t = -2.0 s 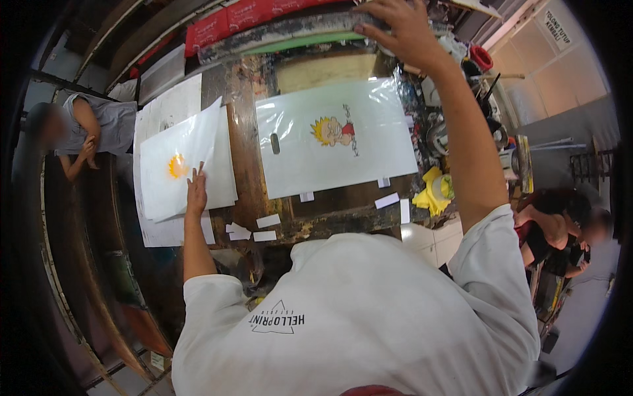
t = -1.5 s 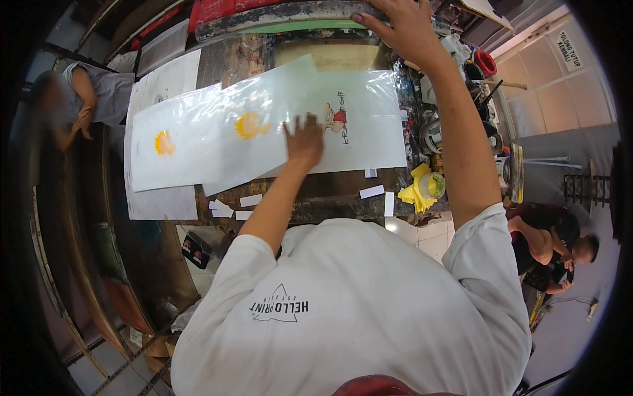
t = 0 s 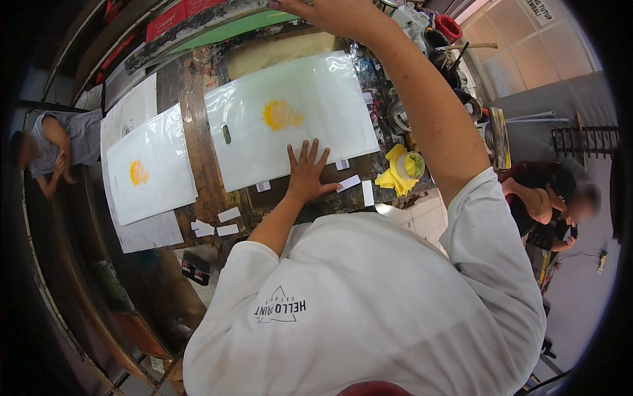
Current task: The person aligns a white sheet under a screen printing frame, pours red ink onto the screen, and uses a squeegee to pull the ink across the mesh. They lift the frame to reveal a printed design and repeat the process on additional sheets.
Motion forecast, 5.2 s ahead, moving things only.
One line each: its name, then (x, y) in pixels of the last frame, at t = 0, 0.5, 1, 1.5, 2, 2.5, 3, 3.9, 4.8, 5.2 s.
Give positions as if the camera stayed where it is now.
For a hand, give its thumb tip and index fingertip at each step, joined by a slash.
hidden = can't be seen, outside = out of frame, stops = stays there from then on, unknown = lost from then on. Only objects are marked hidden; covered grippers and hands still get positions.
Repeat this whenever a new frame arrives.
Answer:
screen printing frame with green mesh: (237, 27) (249, 24) (248, 32) (246, 41) (245, 49) (279, 91) (281, 90) (281, 92) (269, 95) (282, 94)
left hand: (340, 188)/(327, 149) (342, 186)/(331, 149) (343, 186)/(337, 154) (345, 186)/(333, 156) (344, 215)/(343, 186) (308, 219)/(300, 207) (315, 206)/(304, 184) (325, 196)/(304, 170) (516, 252)/(522, 228) (423, 254)/(429, 248)
right hand: (276, 4)/outside outside outside (288, 8)/outside (294, 38)/(297, 17) (318, 161)/(315, 143) (318, 166)/(316, 152) (318, 163)/(315, 147) (328, 153)/(326, 136) (323, 156)/(322, 142)

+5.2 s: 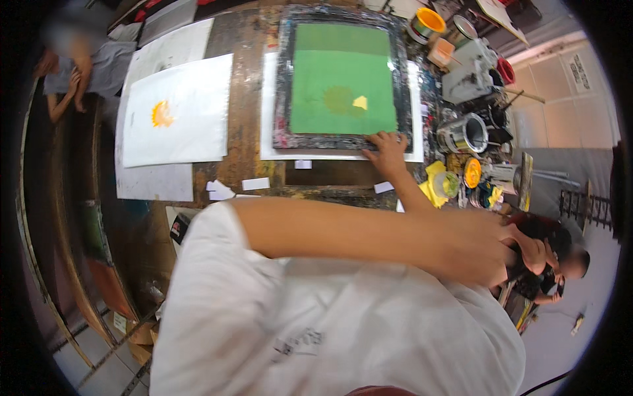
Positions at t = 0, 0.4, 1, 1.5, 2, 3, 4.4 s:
left hand: (467, 265)/(472, 261) (354, 201)/(351, 168) (354, 200)/(342, 169) (354, 199)/(343, 168) (352, 195)/(344, 167) (325, 154)/(331, 165) (354, 181)/(351, 191)
right hand: (363, 153)/(366, 138) (358, 156)/(359, 142) (360, 159)/(360, 144) (360, 159)/(360, 143) (359, 158)/(359, 144) (371, 166)/(375, 144) (500, 80)/(497, 54)

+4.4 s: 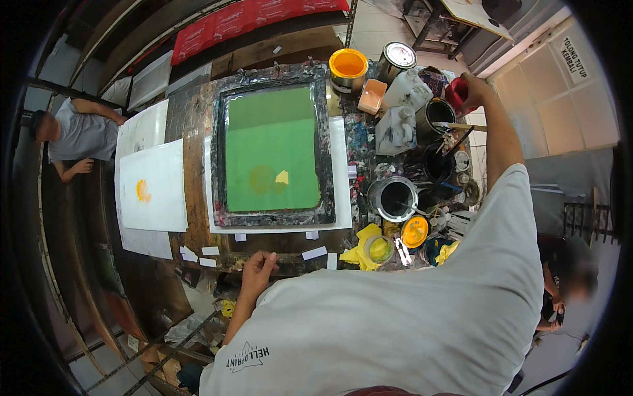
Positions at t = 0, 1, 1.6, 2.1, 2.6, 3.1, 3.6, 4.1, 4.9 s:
red ink can: (459, 94) (255, 261) (244, 260) (260, 264) (249, 264) (202, 263) (179, 289) (172, 299) (177, 297)
thin red-stained stirring stick: hidden (243, 260) (229, 259) (215, 263) (204, 266) (194, 268) (177, 297) (172, 308) (176, 306)
small yellow scrap: hidden hidden hidden hidden hidden (182, 268) (162, 294) (155, 304) (153, 302)
left hand: (273, 254)/(275, 260) (275, 279)/(246, 224) (252, 276)/(214, 239) (266, 281)/(234, 247) (263, 280)/(226, 249) (223, 279)/(176, 258) (197, 294)/(163, 294) (184, 301)/(160, 309) (186, 298)/(166, 308)
right hand: (467, 112)/(465, 78) (259, 289)/(246, 242) (250, 289)/(243, 281) (273, 282)/(273, 276) (273, 267)/(275, 267) (199, 267)/(185, 269) (164, 286)/(161, 291) (157, 296)/(155, 303) (156, 293)/(152, 299)

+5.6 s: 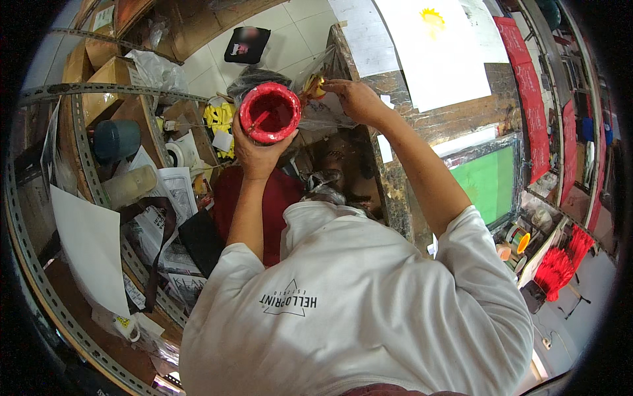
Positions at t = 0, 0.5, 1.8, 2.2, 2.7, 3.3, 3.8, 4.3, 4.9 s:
red ink can: (270, 114) (265, 124) (462, 186) (489, 250) (485, 253) (476, 249) (458, 257) (468, 276) (520, 241)
thin red-stained stirring stick: (259, 121) (256, 130) hidden hidden (500, 277) (492, 272) (461, 272) (471, 281) hidden
left hand: (295, 133)/(241, 107) (291, 141)/(237, 117) (444, 197)/(469, 159) (468, 258)/(508, 234) (463, 259)/(505, 234) (452, 256)/(498, 231) (434, 266)/(478, 242) (441, 280)/(485, 255) (443, 212)/(427, 211)
right hand: (342, 101)/(325, 88) (340, 95)/(324, 87) (454, 233)/(471, 217) (488, 277)/(501, 268) (493, 288)/(500, 281) (484, 280)/(492, 276) (451, 282)/(471, 282) (450, 270)/(483, 291) (505, 241)/(535, 243)

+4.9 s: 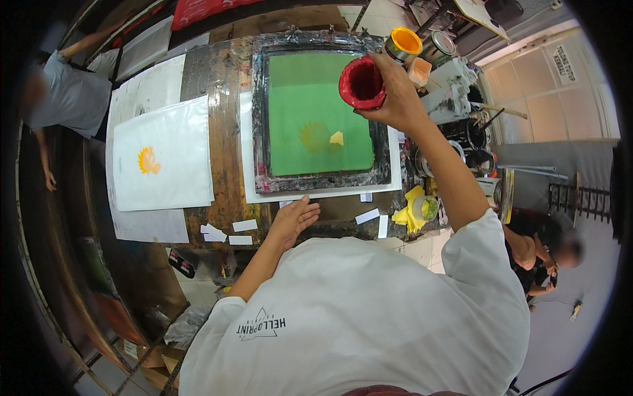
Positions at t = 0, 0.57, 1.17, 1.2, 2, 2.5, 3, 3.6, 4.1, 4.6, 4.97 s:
red ink can: (364, 83) (346, 67) (345, 72) (345, 72) (339, 70) (342, 70) (359, 65) (386, 70) (386, 75) (386, 72) (556, 53)
thin red-stained stirring stick: hidden hidden hidden hidden hidden hidden hidden (385, 67) (393, 67) (400, 58) (485, 77)
left hand: (306, 196)/(311, 202) (286, 184)/(297, 195) (281, 180)/(300, 198) (282, 180)/(300, 198) (283, 176)/(300, 194) (282, 175)/(300, 195) (278, 174)/(296, 195) (272, 168)/(295, 189) (274, 167)/(290, 187) (281, 166)/(292, 182) (273, 165)/(290, 179)
right hand: (362, 110)/(371, 54) (358, 88)/(340, 47) (362, 88)/(336, 53) (362, 88)/(335, 53) (357, 86)/(330, 51) (361, 87)/(334, 50) (360, 86)/(364, 40) (360, 84)/(395, 50) (362, 81)/(404, 51) (373, 67)/(425, 46) (533, 29)/(560, 31)

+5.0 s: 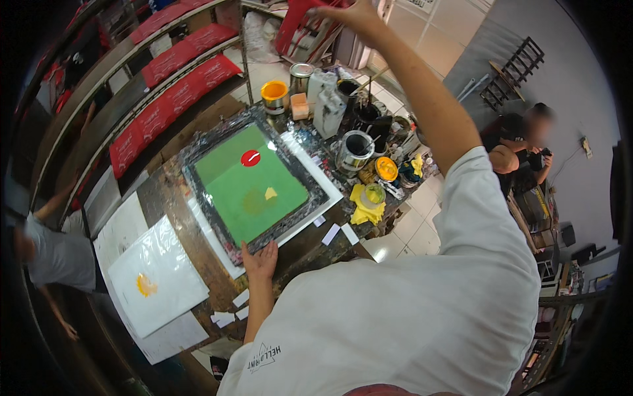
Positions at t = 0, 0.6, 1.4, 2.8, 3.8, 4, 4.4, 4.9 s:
red ink can: (318, 12) (421, 39) (375, 74) (380, 87) stops
thin red-stained stirring stick: (338, 70) (426, 37) (370, 79) hidden hidden hidden hidden hidden
left hand: (241, 240)/(264, 247) (231, 249)/(249, 258) (231, 255)/(250, 270) (289, 225)/(295, 237) (365, 232)/(350, 249) (365, 233)/(347, 249) (371, 238)/(356, 252) (377, 244)/(362, 256)
right hand: (310, 11)/outside (411, 48)/(432, 29) (368, 94)/(370, 68) (479, 116)/(484, 115) (537, 374)/(552, 372) (541, 373)/(555, 371) unknown

